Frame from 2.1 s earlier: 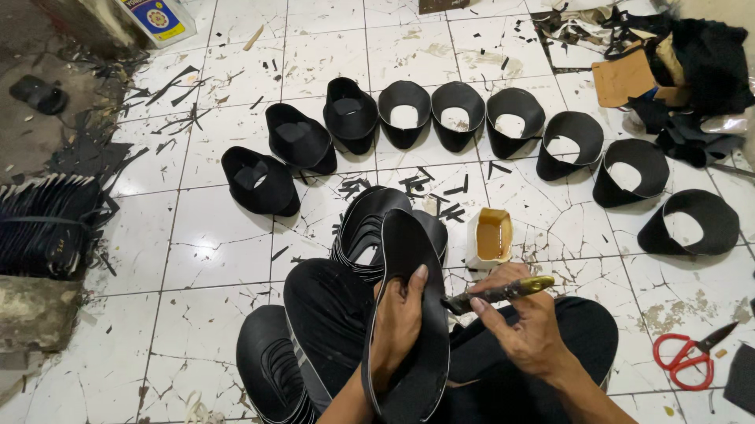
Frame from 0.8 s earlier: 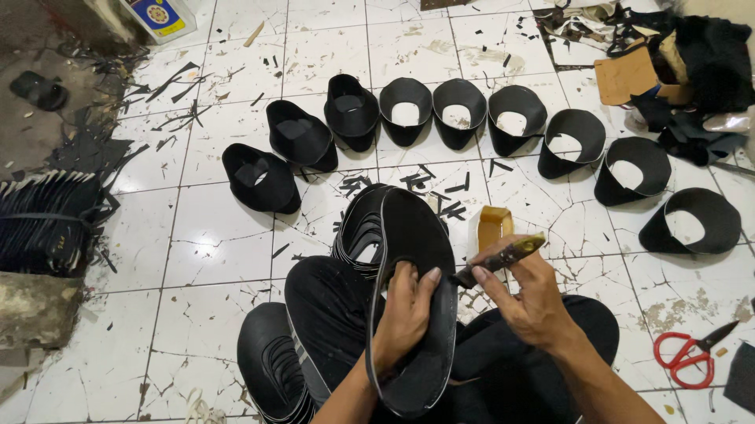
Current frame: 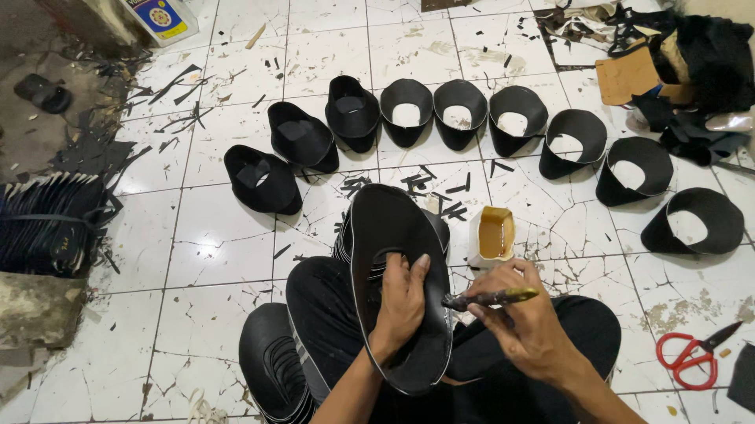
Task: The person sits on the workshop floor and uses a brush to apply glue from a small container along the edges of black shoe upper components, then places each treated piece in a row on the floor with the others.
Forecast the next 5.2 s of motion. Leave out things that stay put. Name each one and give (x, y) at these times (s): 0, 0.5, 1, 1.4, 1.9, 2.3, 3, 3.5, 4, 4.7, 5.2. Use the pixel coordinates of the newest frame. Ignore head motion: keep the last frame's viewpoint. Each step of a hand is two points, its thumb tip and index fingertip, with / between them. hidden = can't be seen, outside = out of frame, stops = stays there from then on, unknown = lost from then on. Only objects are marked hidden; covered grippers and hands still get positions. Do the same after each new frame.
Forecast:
glue brush with yellow-tipped handle: (491, 298) (569, 279) (582, 298) (578, 314) (577, 321) (577, 305) (585, 286) (568, 260) (569, 240) (513, 253) (523, 233)
black shoe upper: (401, 289) (404, 223) (403, 128) (420, 86) (413, 103) (407, 98) stops
black shoe upper: (378, 225) (378, 225) (378, 225) (378, 225) (378, 225) (383, 226) (389, 220) (499, 273) (478, 264) (422, 319) (402, 298)
left hand: (425, 257)/(415, 270) (379, 197)/(390, 171) (407, 110)/(417, 98) (440, 71)/(449, 57) (427, 104)/(430, 86) (402, 225)/(393, 212) (402, 233)/(395, 229) (428, 251)/(441, 251) (467, 288)/(462, 264) (479, 277)/(452, 251) (442, 285)/(432, 250)
right hand: (471, 308)/(471, 297) (548, 284)/(541, 278) (569, 284)/(560, 278) (562, 286)/(549, 284) (563, 297)/(552, 294) (570, 294)/(560, 287) (574, 273)/(566, 267) (530, 259)/(553, 227) (539, 286)/(568, 214) (476, 281)/(512, 222) (498, 239)/(503, 219)

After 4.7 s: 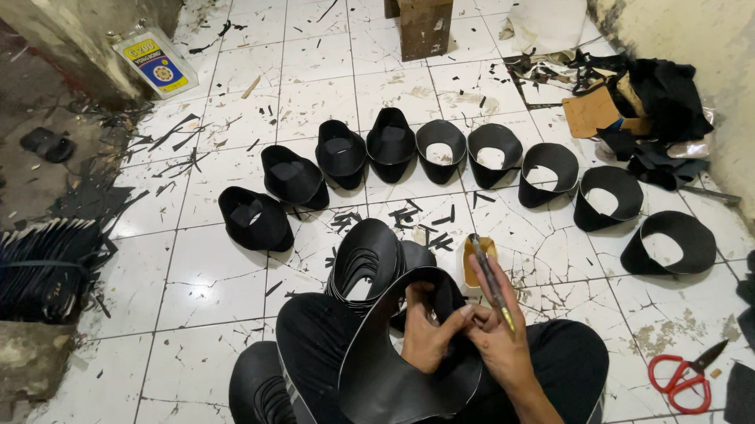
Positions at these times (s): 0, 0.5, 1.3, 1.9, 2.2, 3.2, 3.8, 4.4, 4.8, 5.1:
glue brush with yellow-tipped handle: (493, 283) (504, 263) (503, 273) (457, 309) (458, 309) (455, 305) (465, 300) (475, 299) (473, 269) (471, 266)
black shoe upper: (407, 351) (389, 332) (375, 314) (413, 298) (411, 302) (407, 302) (373, 300) (397, 309) (422, 308) (432, 362)
left hand: (464, 307)/(437, 284) (430, 317)/(419, 284) (411, 314)/(410, 285) (417, 315)/(416, 275) (422, 314)/(413, 270) (421, 302)/(395, 265) (417, 293)/(422, 262) (418, 296)/(416, 266) (423, 289)/(403, 271) (441, 302)/(434, 289)
right hand: (460, 312)/(490, 253) (482, 270)/(485, 250) (486, 285)/(494, 282) (449, 321)/(437, 308) (449, 317)/(442, 300) (448, 313)/(443, 301) (443, 299)/(443, 281) (461, 312)/(459, 304) (455, 303)/(473, 253) (451, 311)/(462, 249)

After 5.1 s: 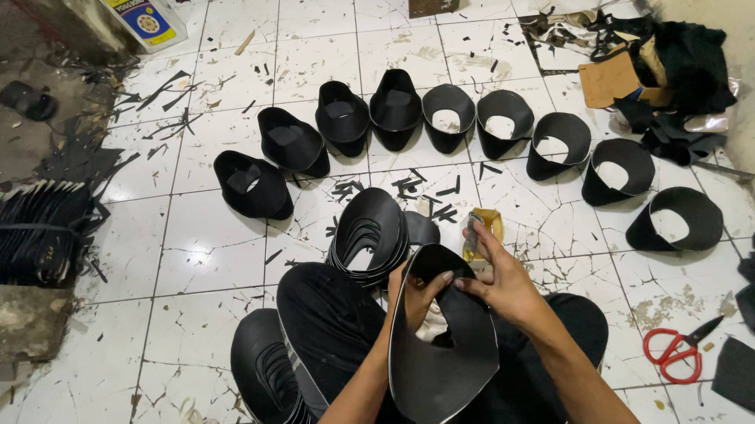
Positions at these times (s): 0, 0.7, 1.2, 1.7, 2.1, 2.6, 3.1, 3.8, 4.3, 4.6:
glue brush with yellow-tipped handle: (481, 239) (518, 227) (486, 236) (513, 264) (495, 265) (492, 262) (489, 269) (500, 227) (496, 239) (500, 272)
black shoe upper: (441, 336) (433, 312) (420, 308) (404, 253) (401, 263) (431, 326) (431, 332) (393, 343) (380, 335) (407, 330)
left hand: (450, 276)/(442, 262) (426, 270)/(423, 271) (412, 278)/(406, 302) (427, 277)/(428, 296) (424, 283)/(429, 284) (418, 271)/(423, 271) (422, 278)/(420, 273) (414, 281)/(403, 263) (394, 268)/(405, 267) (414, 268)/(425, 270)
right hand: (459, 285)/(473, 222) (499, 232)/(499, 226) (483, 248)/(490, 242) (482, 271)/(481, 255) (475, 271)/(473, 263) (473, 278)/(468, 268) (468, 280)/(465, 272) (487, 234)/(492, 229) (486, 249)/(494, 248) (471, 275)/(470, 260)

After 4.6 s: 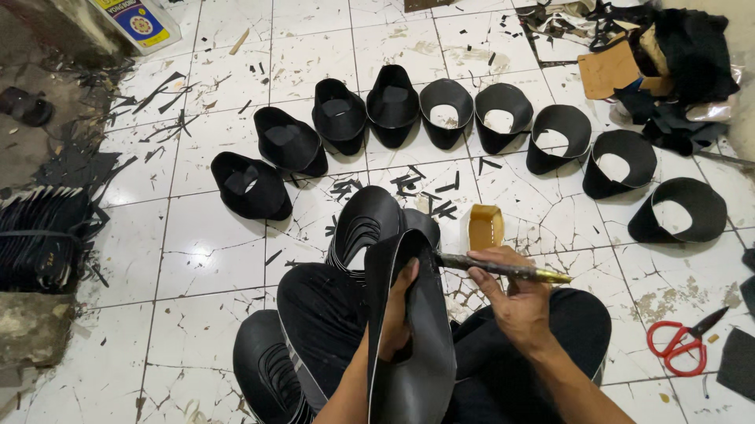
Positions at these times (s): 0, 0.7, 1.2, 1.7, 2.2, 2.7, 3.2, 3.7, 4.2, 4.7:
glue brush with yellow-tipped handle: (503, 270) (481, 247) (516, 279) (508, 262) (486, 254) (502, 284) (515, 224) (500, 232) (524, 263) (503, 273)
black shoe upper: (409, 330) (414, 328) (393, 307) (404, 290) (403, 290) (368, 281) (365, 310) (364, 315) (376, 316) (386, 323)
left hand: (415, 266)/(426, 268) (419, 268)/(423, 259) (390, 256)/(385, 244) (430, 286)/(432, 279) (430, 286)/(428, 286) (397, 269)/(402, 260) (416, 296)/(416, 277) (411, 288)/(415, 292) (426, 290)/(431, 293) (405, 279)/(406, 306)
right hand: (472, 273)/(471, 258) (466, 264)/(459, 261) (491, 292)/(483, 280) (478, 267)/(481, 240) (464, 264)/(463, 254) (480, 294)/(478, 281) (500, 233)/(501, 226) (490, 246)/(499, 247) (492, 269)/(490, 256) (487, 287)/(480, 282)

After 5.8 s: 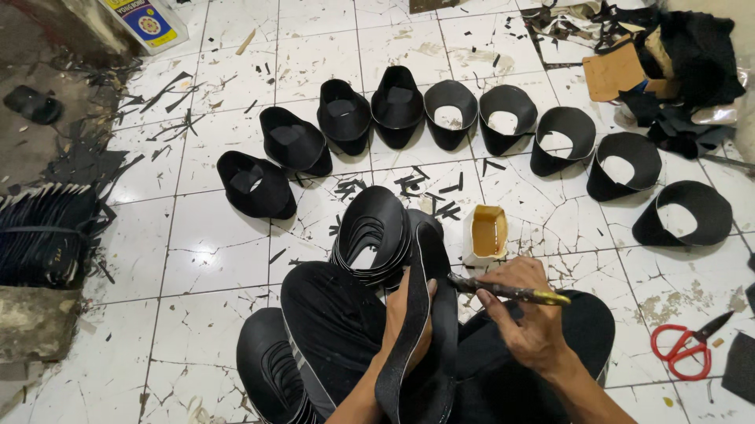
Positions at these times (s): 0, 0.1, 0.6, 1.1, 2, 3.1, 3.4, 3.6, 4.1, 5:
glue brush with yellow-tipped handle: (508, 291) (498, 298) (502, 296) (496, 301) (580, 282) (574, 328) (573, 324) (574, 311) (586, 286) (528, 290)
black shoe upper: (419, 324) (414, 318) (415, 304) (420, 294) (414, 205) (455, 109) (452, 101) stops
black shoe upper: (427, 227) (427, 227) (427, 227) (427, 227) (427, 227) (427, 227) (427, 227) (427, 227) (431, 252) (443, 274)
left hand: (429, 281)/(429, 265) (421, 276)/(422, 265) (428, 279)/(426, 271) (428, 273)/(409, 241) (391, 188)/(407, 164) (487, 93)/(492, 77) (464, 145)/(470, 127) (417, 221)/(415, 204) (405, 252)/(385, 232) (423, 257)/(425, 250)
right hand: (481, 297)/(480, 287) (479, 306)/(476, 298) (474, 299)/(473, 287) (473, 312)/(472, 307) (564, 281)/(557, 275) (558, 320)/(553, 310) (557, 316)/(553, 307) (561, 304)/(557, 297) (568, 274)/(566, 269) (511, 283)/(515, 265)

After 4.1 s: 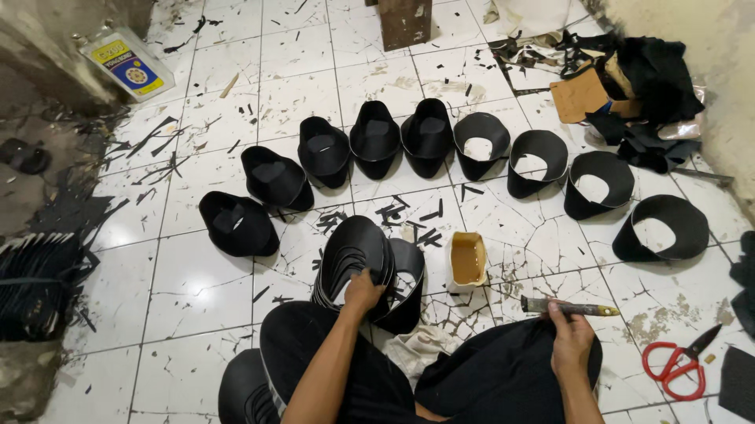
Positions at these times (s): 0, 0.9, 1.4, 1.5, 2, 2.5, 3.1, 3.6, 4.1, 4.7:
glue brush with yellow-tipped handle: (570, 307) (511, 315) (565, 280) (554, 281) (495, 294) (476, 298) (491, 256) (486, 255) (452, 338) (436, 330)
black shoe upper: (401, 286) (409, 298) (465, 302) (465, 307) (406, 354) (379, 361) (351, 333) (333, 327) (350, 295) (372, 334)
left hand: (390, 282)/(369, 263) (404, 288)/(407, 280) (396, 316)/(403, 301) (423, 330)/(418, 311) (420, 310)/(422, 300) (443, 320)/(421, 294) (401, 336)/(391, 302) (388, 328)/(382, 300) (397, 318)/(402, 286) (405, 322)/(392, 279)
right hand: (551, 296)/(549, 291) (493, 310)/(497, 290) (499, 292)/(558, 251) (500, 298)/(553, 251) (457, 314)/(493, 266) (444, 330)/(479, 265) (479, 258)/(484, 251) (474, 266)/(479, 258) (453, 331)/(433, 317) (437, 323)/(422, 305)

